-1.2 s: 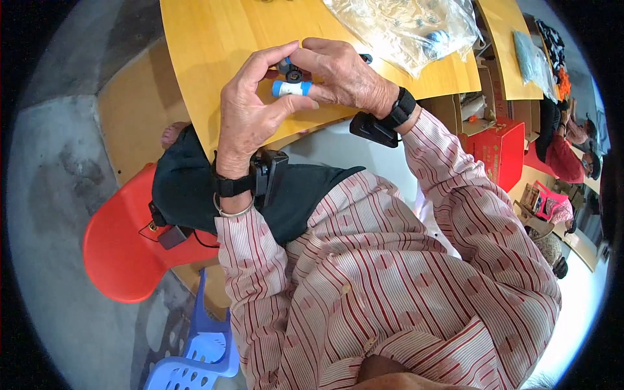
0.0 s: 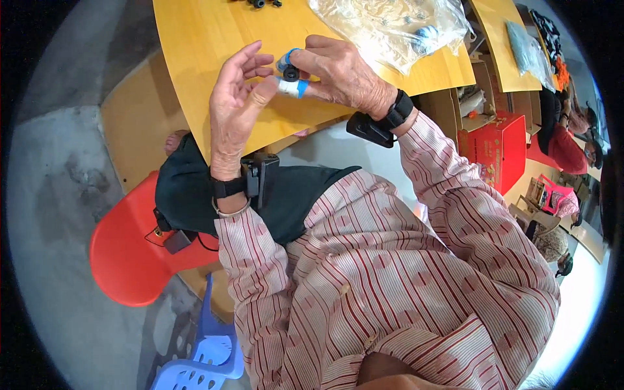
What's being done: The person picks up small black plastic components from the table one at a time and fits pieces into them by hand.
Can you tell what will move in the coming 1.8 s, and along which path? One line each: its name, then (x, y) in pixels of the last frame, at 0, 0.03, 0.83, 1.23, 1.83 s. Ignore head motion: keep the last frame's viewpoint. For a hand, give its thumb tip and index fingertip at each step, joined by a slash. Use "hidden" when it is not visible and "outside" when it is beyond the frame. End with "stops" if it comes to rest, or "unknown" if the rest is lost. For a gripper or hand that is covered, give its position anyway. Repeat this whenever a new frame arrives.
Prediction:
blue and white rollers with black plastic piece: (291, 77) (292, 77) (465, 90) (463, 118) hidden
left hand: (282, 82)/(261, 45) (279, 80)/(259, 45) (248, 83)/(248, 68) (255, 86)/(253, 70) (267, 74)/(266, 59)
right hand: (296, 89)/(294, 66) (297, 89)/(295, 67) (461, 94)/(467, 88) (459, 122)/(465, 110) (465, 119)/(467, 106)

